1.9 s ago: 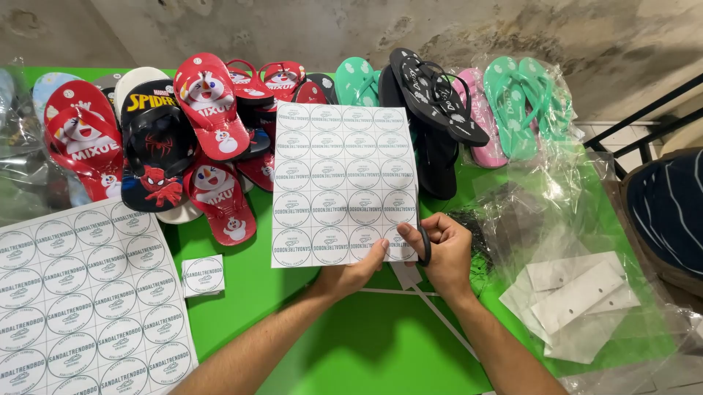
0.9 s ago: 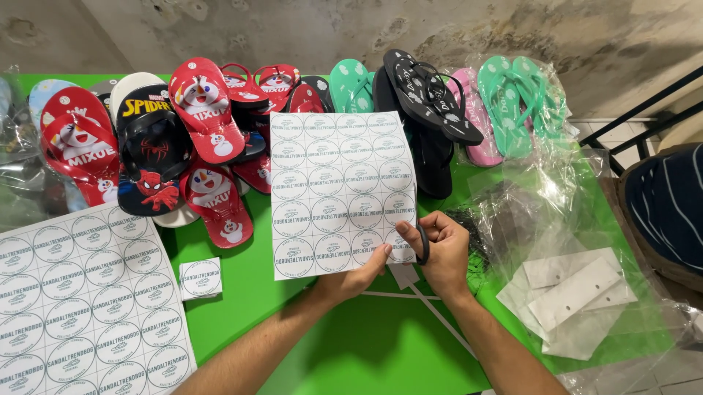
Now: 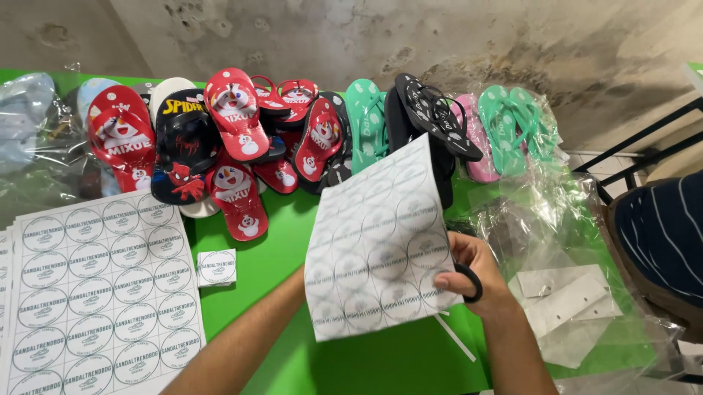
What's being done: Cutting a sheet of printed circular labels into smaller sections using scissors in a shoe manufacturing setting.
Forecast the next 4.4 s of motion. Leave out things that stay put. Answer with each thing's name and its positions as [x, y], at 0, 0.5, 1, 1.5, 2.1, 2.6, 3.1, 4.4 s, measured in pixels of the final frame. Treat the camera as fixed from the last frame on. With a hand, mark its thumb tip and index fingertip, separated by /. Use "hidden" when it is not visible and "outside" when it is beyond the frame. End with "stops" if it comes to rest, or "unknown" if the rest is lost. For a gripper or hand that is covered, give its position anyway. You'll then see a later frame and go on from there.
sheet of printed circular labels: [379, 247] [357, 274] [354, 269] [349, 271] [347, 280] [348, 285] stops
black-handled scissors: [461, 274] [444, 263] [432, 248] [425, 243] [432, 253] [432, 258] stops
left hand: [376, 217]/[383, 226] [330, 203]/[332, 205] [348, 216]/[345, 211] [328, 214]/[325, 211] [331, 230]/[330, 223] [334, 232]/[332, 227] [331, 233]/[328, 229] [340, 236]/[335, 232]
right hand: [423, 283]/[441, 261] [426, 280]/[434, 267] [421, 269]/[427, 251] [416, 259]/[426, 245] [422, 271]/[432, 253] [423, 278]/[429, 258] [421, 275]/[428, 255] [417, 276]/[425, 255]

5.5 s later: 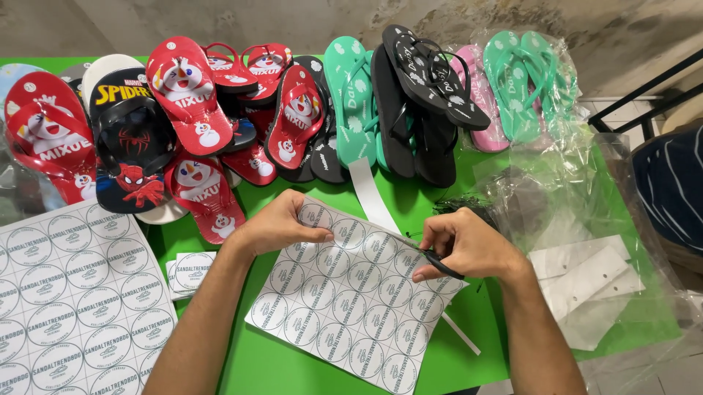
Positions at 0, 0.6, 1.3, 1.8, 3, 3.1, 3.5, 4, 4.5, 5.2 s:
left hand: [333, 240]/[333, 234] [335, 239]/[331, 235] [335, 242]/[328, 237] [333, 243]/[326, 237] [335, 241]/[327, 237] [334, 242]/[326, 237] [335, 242]/[326, 239] [323, 236]/[315, 232] [323, 239]/[316, 235] [337, 246]/[329, 241]

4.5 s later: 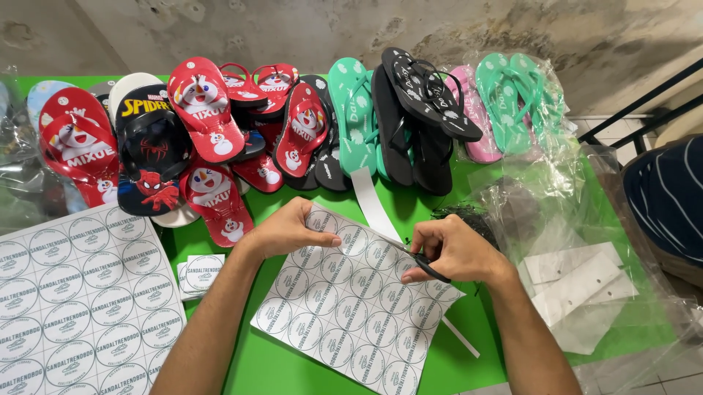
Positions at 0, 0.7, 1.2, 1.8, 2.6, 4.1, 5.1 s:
left hand: [327, 242]/[320, 239] [341, 247]/[333, 243] [338, 247]/[332, 243] [334, 246]/[327, 244] [337, 248]/[329, 245] [348, 249]/[340, 247] [350, 252]/[345, 248]

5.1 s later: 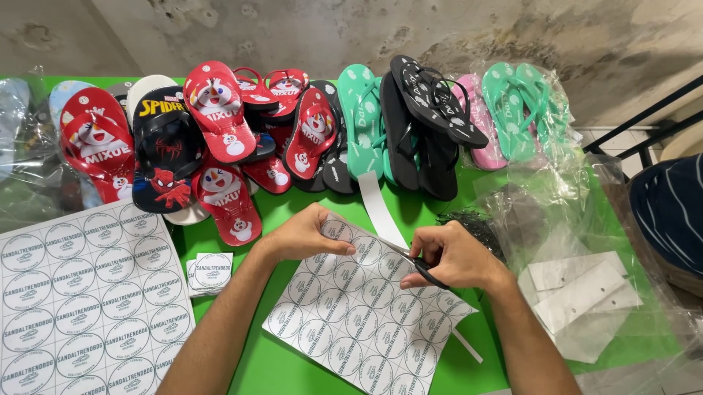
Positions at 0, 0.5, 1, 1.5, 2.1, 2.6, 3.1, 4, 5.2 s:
left hand: [357, 254]/[352, 249] [353, 251]/[345, 249] [355, 252]/[346, 251] [350, 250]/[340, 249] [353, 248]/[341, 249] [354, 244]/[340, 247] [356, 247]/[343, 249] [352, 244]/[336, 247] [356, 249]/[346, 251]

